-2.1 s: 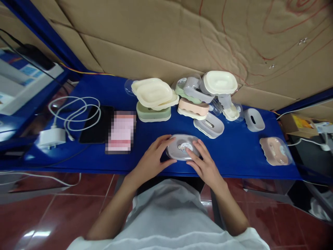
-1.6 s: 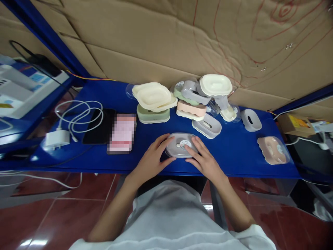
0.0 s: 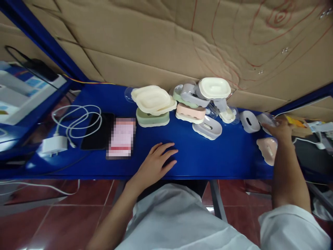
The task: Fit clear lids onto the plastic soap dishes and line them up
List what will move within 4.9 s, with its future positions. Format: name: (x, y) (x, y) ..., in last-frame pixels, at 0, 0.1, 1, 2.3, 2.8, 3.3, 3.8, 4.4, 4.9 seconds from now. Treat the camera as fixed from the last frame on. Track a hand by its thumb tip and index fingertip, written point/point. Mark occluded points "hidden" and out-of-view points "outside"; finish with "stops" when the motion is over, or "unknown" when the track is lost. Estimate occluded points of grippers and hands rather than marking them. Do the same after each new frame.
lavender slotted soap dish: (208, 127) (208, 127) (201, 133) (208, 136) (197, 149) (194, 151) (194, 148) (196, 150) (194, 151)
clear lid with sticker: hidden hidden hidden (209, 109) (209, 109) (209, 109) (222, 112) (197, 147) (194, 149)
lavender slotted soap dish: hidden hidden hidden (226, 114) (226, 114) (230, 113) (225, 131) stops
cream soap dish base: (189, 119) (189, 119) (187, 123) (161, 138) stops
lavender slotted soap dish: hidden hidden hidden (220, 96) (220, 96) (220, 96) (224, 102) (221, 108) (221, 108)
left hand: (175, 160)/(179, 152) (174, 160)/(179, 152) (182, 131)/(186, 129) (190, 159)/(190, 160) (185, 161)/(192, 157) (185, 160)/(189, 158) (186, 160)/(189, 157) (187, 162)/(191, 147) (185, 161)/(188, 157)

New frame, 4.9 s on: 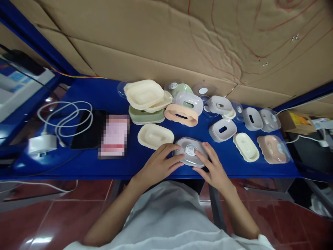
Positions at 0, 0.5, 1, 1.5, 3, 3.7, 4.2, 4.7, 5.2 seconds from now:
lavender slotted soap dish: (189, 152) (207, 146) (288, 138) hidden (274, 135) stops
clear lid with sticker: (189, 150) (208, 144) (289, 137) hidden (275, 134) stops
lavender slotted soap dish: (223, 130) (223, 130) (223, 130) (223, 130) (203, 154) (206, 152) (211, 155) (187, 166) (169, 168)
cream soap dish base: (246, 147) (246, 147) (246, 147) (246, 147) (201, 156) hidden hidden hidden hidden
left hand: (181, 161)/(184, 157) (181, 163)/(185, 155) (178, 157)/(181, 155) (176, 153)/(179, 152) (188, 170)/(189, 161) (195, 165)/(197, 159) (197, 167)/(202, 160) (175, 176)/(179, 172) (162, 177)/(163, 172)
right hand: (195, 167)/(195, 152) (212, 159)/(220, 144) (282, 140)/(299, 136) unknown

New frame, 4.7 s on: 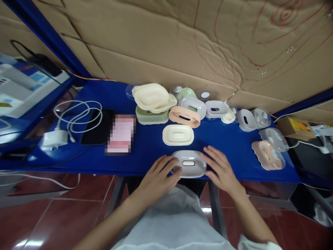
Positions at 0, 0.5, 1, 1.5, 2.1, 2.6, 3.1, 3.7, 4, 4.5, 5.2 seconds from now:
lavender slotted soap dish: (189, 164) (171, 166) (174, 162) (176, 163) (189, 164) (234, 136) (233, 132) stops
clear lid with sticker: (179, 92) (178, 95) (192, 160) (179, 161) (191, 162) (234, 133) (237, 133) stops
peach slotted soap dish: (185, 117) (185, 117) (185, 117) (185, 117) (185, 117) (185, 117) (185, 117) (183, 127) (197, 136) (181, 145) (181, 147)
cream soap dish base: (178, 135) (178, 135) (178, 135) (178, 135) (178, 135) (178, 135) (180, 150) (180, 149) (180, 149) (180, 156) hidden
left hand: (177, 175)/(181, 171) (164, 175)/(165, 170) (168, 174)/(167, 154) (169, 175)/(169, 159) (169, 172)/(171, 159) (174, 160)/(179, 150) (173, 160)/(176, 160) (173, 159)/(176, 159) (172, 159)/(177, 151) (172, 157)/(174, 147) (171, 157)/(173, 148)
right hand: (203, 168)/(199, 153) (171, 104)/(176, 90) (192, 181)/(196, 154) (184, 182)/(179, 167) (190, 179)/(188, 168) (234, 129)/(233, 122) (207, 127)/(205, 120) (194, 134)/(190, 134) (213, 120)/(204, 125) (184, 156)/(178, 141) (208, 95)/(209, 86)

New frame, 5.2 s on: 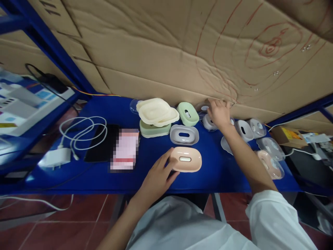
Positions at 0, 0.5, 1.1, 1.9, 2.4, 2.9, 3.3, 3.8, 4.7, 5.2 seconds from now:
peach slotted soap dish: (185, 159) (182, 159) (189, 169) (264, 144) (257, 141) (253, 129) (251, 123) (256, 125) (202, 167) (212, 198)
cream soap dish base: hidden hidden hidden hidden hidden (247, 133) (253, 131) stops
clear lid with sticker: (206, 109) (201, 136) (190, 165) (264, 142) (257, 139) (255, 127) (252, 121) (257, 123) (196, 151) (212, 144)
left hand: (175, 170)/(178, 161) (179, 174)/(177, 152) (181, 177)/(183, 158) (178, 174)/(183, 160) (178, 174)/(182, 163) (178, 173)/(182, 164) (178, 173)/(181, 164) (178, 173)/(183, 160) (187, 173)/(189, 153) (148, 122)/(148, 114)
right hand: (209, 108)/(209, 100) (207, 142)/(199, 135) (191, 186)/(186, 169) (252, 150)/(264, 138) (252, 144)/(255, 137) (253, 129)/(257, 123) (244, 128)/(252, 120) (248, 126)/(259, 120) (206, 161)/(202, 152) (206, 182)/(201, 175)

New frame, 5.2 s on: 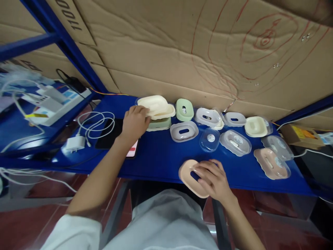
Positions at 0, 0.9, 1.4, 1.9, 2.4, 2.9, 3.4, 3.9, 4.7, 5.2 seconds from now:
peach slotted soap dish: (195, 178) (194, 158) (176, 164) (183, 161) (181, 161) (181, 162) (183, 162) (185, 162) (185, 161) (259, 122)
cream soap dish base: (256, 126) (256, 126) (256, 126) (256, 126) (256, 126) (256, 126) (256, 126) (257, 125) (189, 110) (189, 110)
clear lid with sticker: (210, 140) (210, 140) (210, 140) (206, 160) (181, 159) (182, 160) (184, 161) (186, 161) (186, 160) (260, 120)
cream soap dish base: (153, 105) (174, 167) (175, 164) hidden hidden hidden hidden hidden hidden hidden
left hand: (149, 116)/(149, 110) (161, 180)/(167, 171) (165, 175)/(170, 168) (172, 170)/(177, 152) (174, 171)/(177, 149) (175, 171)/(180, 153) (174, 171)/(179, 153) (174, 171)/(180, 153) (176, 171)/(180, 152) (176, 167)/(180, 153)
right hand: (201, 174)/(196, 167) (203, 174)/(198, 163) (194, 168)/(189, 156) (201, 168)/(206, 155) (180, 177)/(177, 164) (180, 178)/(177, 164) (193, 171)/(187, 155) (268, 126)/(271, 122) (188, 177)/(183, 157) (252, 130)/(260, 115)

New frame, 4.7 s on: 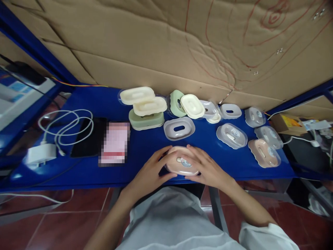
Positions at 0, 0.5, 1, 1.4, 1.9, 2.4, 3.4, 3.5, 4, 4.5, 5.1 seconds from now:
peach slotted soap dish: (183, 161) (254, 115) (246, 115) (241, 118) stops
clear lid with sticker: (184, 160) (255, 113) (247, 113) (243, 116) stops
lavender slotted soap dish: (179, 128) (179, 128) (179, 128) (179, 128) (179, 128) (179, 126) (181, 144) (180, 144) (182, 135) (183, 134) (182, 131)
cream soap dish base: (214, 117) (214, 117) (214, 117) (214, 117) (214, 117) (210, 129) (181, 147) (178, 148) (177, 134) hidden hidden
lavender slotted soap dish: (209, 110) (209, 110) (209, 110) (209, 110) (209, 110) (209, 110) (209, 110) (209, 110) (209, 110) (199, 111) (197, 114)
clear lid with sticker: hidden hidden hidden hidden hidden (212, 111) (212, 111) (212, 111) (212, 111) (204, 112) (187, 127)
left hand: (174, 173)/(178, 152) (173, 169)/(178, 153) (173, 169)/(177, 157) (173, 168)/(177, 158) (177, 155)/(182, 145) (171, 137)/(176, 135) (182, 152)/(181, 144) (179, 160)/(180, 150) (175, 144)/(178, 144) (175, 143)/(179, 143) (173, 138)/(176, 121)
right hand: (187, 177)/(181, 157) (248, 123)/(257, 108) (238, 121)/(249, 108) (235, 115)/(235, 108) (211, 118)/(211, 114) (202, 135)/(205, 134) (184, 157)/(180, 151) (184, 159)/(179, 151) (192, 139)/(187, 131) (206, 119)/(207, 110) (199, 140)/(197, 131)

